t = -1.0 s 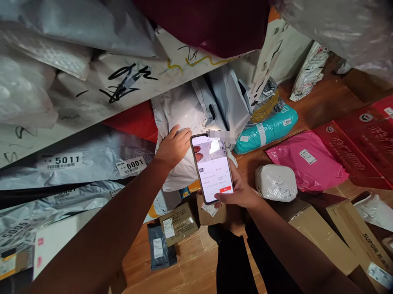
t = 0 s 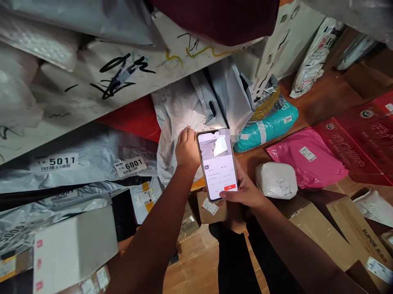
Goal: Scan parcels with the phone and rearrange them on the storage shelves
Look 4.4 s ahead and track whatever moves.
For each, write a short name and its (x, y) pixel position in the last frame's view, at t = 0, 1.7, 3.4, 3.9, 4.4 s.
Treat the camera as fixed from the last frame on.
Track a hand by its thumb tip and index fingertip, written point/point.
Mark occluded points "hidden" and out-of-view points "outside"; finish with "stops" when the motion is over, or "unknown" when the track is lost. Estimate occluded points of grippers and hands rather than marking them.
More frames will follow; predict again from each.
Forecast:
smartphone: (218, 164) (216, 168) (258, 184) (232, 165) (216, 141)
white plastic mailer bag: (178, 129) (177, 126) hidden (162, 127) (162, 127)
light grey plastic mailer bag: (208, 102) (208, 102) hidden (202, 114) (198, 110)
left hand: (198, 139)/(202, 132) (205, 143)/(205, 138) unknown
right hand: (218, 199)/(219, 157) (222, 196)/(217, 164) (274, 206)/(256, 172) (244, 180)/(230, 153) (225, 149)/(217, 135)

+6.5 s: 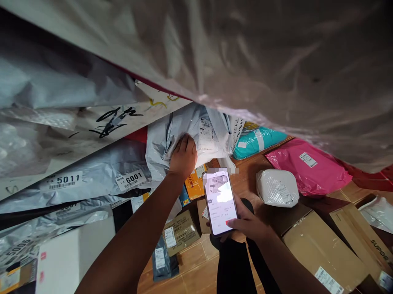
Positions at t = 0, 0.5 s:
smartphone: (220, 202) (228, 209)
left hand: (193, 151)/(195, 141) (200, 154)/(197, 140)
right hand: (225, 226)/(222, 187) (232, 231)/(228, 196)

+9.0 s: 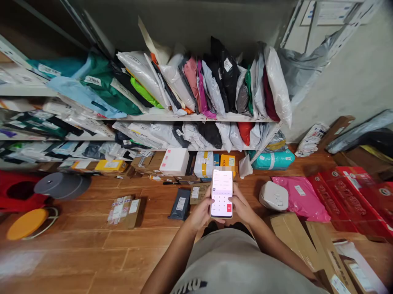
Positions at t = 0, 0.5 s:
smartphone: (222, 193) (245, 206)
left hand: (216, 199)/(214, 181) (237, 229)/(233, 189)
right hand: (229, 198)/(224, 185) (255, 218)/(247, 197)

